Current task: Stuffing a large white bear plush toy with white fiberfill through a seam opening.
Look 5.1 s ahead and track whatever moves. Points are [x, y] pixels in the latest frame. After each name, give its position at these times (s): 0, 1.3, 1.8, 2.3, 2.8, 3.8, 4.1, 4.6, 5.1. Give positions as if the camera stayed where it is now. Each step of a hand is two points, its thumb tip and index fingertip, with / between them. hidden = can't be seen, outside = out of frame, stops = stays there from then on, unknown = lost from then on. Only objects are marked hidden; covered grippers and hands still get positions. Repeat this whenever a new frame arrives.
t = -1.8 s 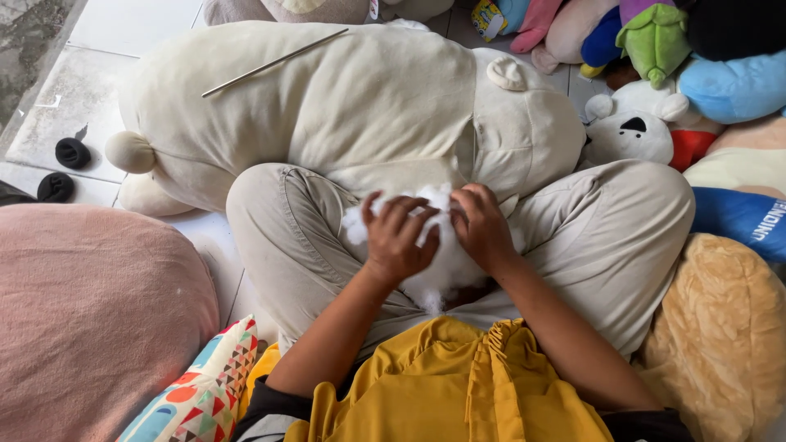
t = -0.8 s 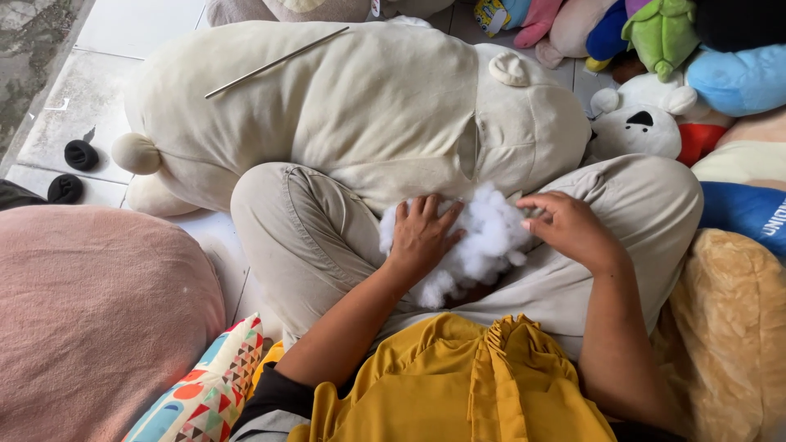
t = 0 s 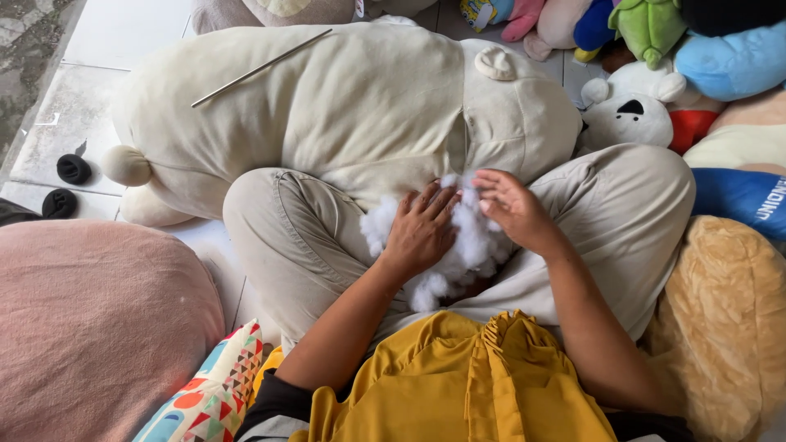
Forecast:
small fiberfill tuft: hidden [530, 111] [478, 130] [476, 122] hidden hidden hidden hidden hidden
left hand: [456, 228]/[460, 195] [476, 227]/[456, 189] [466, 138]/[467, 131] [456, 134]/[455, 118] [443, 119]/[436, 124] [450, 121]/[447, 120] [455, 130]/[455, 129] [445, 118]/[442, 118] [447, 122]/[445, 123]
right hand: [481, 205]/[476, 171] [531, 111]/[520, 89] [483, 119]/[474, 120] [476, 117]/[474, 114] [451, 122]/[447, 119] [450, 146]/[440, 146] [443, 136]/[442, 146] [441, 164]/[436, 157] [446, 155]/[446, 155]

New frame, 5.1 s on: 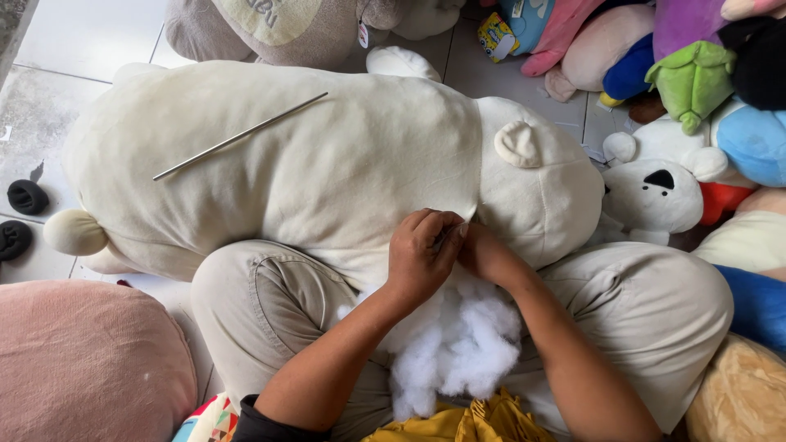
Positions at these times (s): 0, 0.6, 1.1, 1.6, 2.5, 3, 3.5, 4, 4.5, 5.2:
large white bear plush: [332, 171] [335, 174] [334, 174] [335, 174] [331, 188] [331, 188] [331, 188] [331, 188] [331, 188] [332, 181]
small fiberfill tuft: hidden hidden hidden hidden hidden [497, 289] [497, 281] [519, 249] [502, 253] hidden
left hand: [461, 223]/[459, 224] [458, 223]/[456, 222] [458, 227]/[457, 224] [456, 224]/[454, 221] [457, 312]/[454, 290] [490, 306]/[488, 282] [492, 307]/[483, 299] [479, 314]/[474, 310] [491, 279]/[477, 250] [453, 237]/[442, 237]
right hand: [455, 237]/[455, 237] [461, 235]/[467, 246] [463, 267]/[459, 268] [456, 253]/[446, 246] [489, 292]/[477, 275] [502, 291]/[505, 281] [503, 286]/[496, 266] [519, 247]/[514, 243] [510, 247]/[497, 234] [472, 244]/[461, 235]

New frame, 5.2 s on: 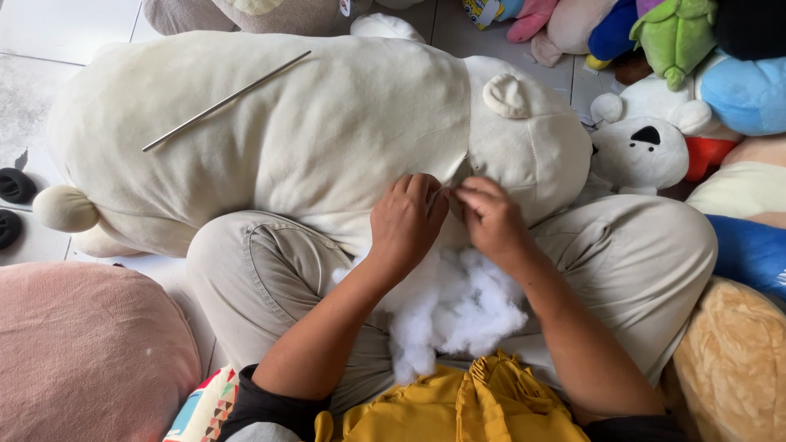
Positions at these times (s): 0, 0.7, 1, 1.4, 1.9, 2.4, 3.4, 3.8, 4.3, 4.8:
small fiberfill tuft: hidden hidden hidden hidden hidden hidden hidden hidden [474, 237] [469, 222]
left hand: [443, 193]/[432, 193] [448, 193]/[445, 193] [446, 188]/[441, 190] [445, 190]/[441, 190] [443, 188]/[439, 189] [442, 188]/[438, 189] [443, 201]/[442, 192] [464, 274]/[467, 253] [462, 239]/[460, 240] [462, 225]/[465, 236]
right hand: [461, 198]/[450, 190] [421, 242]/[427, 245] [442, 206]/[447, 204] [455, 210]/[439, 178] [421, 231]/[425, 217] [424, 214]/[428, 203] [494, 213]/[486, 178] [480, 261]/[474, 246] [481, 266]/[475, 247] [473, 246]/[467, 216]

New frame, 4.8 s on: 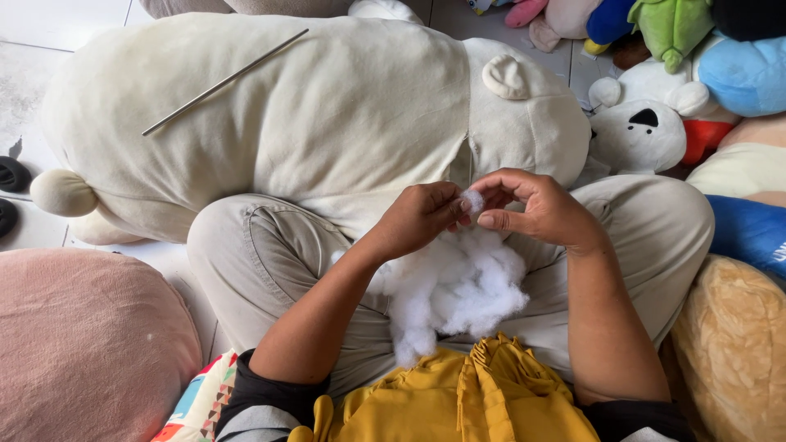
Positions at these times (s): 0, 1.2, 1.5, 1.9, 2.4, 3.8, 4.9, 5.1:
small fiberfill tuft: [472, 200] [465, 191] [487, 175] [473, 165] [456, 168] hidden hidden hidden
left hand: [465, 202]/[467, 215] [462, 190]/[466, 204] [458, 184]/[446, 174] [439, 169]/[429, 169] [445, 171]/[438, 171] [440, 171]/[439, 173] [448, 178]/[448, 178] [447, 178]/[446, 175]
right hand: [476, 223]/[470, 194] [466, 186]/[464, 181] [489, 169]/[485, 163] [485, 171]/[472, 154] [464, 175]/[457, 156] [464, 163]/[457, 166] [448, 189]/[442, 191] [451, 188]/[444, 191]

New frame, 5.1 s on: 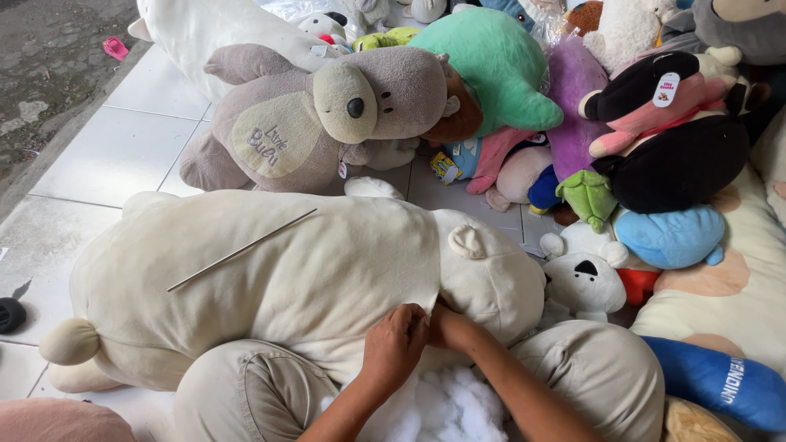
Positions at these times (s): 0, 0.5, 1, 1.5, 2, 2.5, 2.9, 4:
pile of white fiberfill: [432, 408] [432, 408] [432, 408] [432, 408] [432, 408] [432, 408] [432, 408] [426, 434]
left hand: [422, 322]/[421, 320] [417, 321]/[418, 320] [417, 320]/[419, 320] [417, 323]/[414, 324] [445, 373]/[446, 358] [456, 394]/[450, 373] [455, 394]/[454, 377] [421, 395]/[432, 395]
right hand: [426, 329]/[420, 332] [431, 331]/[439, 336] [431, 330]/[436, 337] [444, 388]/[431, 359] [466, 384]/[467, 377] [469, 396]/[467, 389] [472, 399]/[474, 397] [473, 372]/[461, 348]

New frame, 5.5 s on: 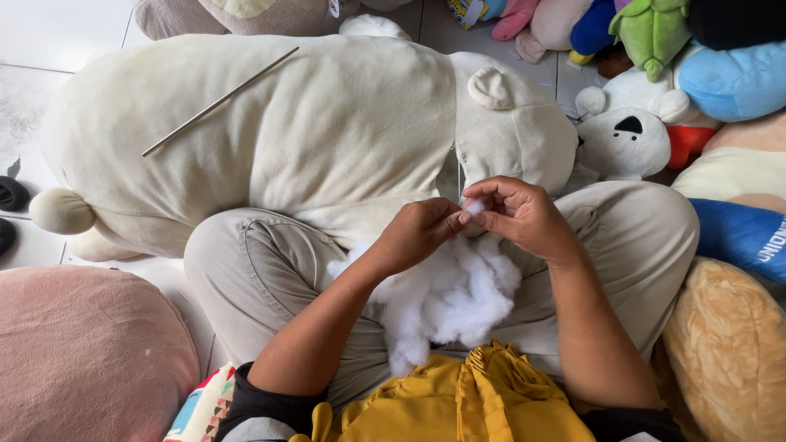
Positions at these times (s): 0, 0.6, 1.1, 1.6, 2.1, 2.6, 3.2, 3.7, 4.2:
small fiberfill tuft: [474, 209] [464, 203] [458, 204] [481, 184] [456, 164] hidden hidden hidden hidden
left hand: [469, 216]/[465, 223] [455, 211]/[453, 214] [450, 204]/[453, 209] [439, 184]/[422, 171] [429, 182]/[424, 185] [444, 192]/[440, 194] [433, 176]/[430, 179] [440, 185]/[435, 187] [438, 180]/[433, 182]
right hand: [469, 218]/[464, 191] [463, 208]/[461, 196] [461, 207]/[456, 194] [484, 187]/[484, 177] [460, 169]/[456, 162] [441, 195]/[454, 187] [464, 183]/[440, 174] [432, 180]/[434, 179] [432, 186]/[439, 197]

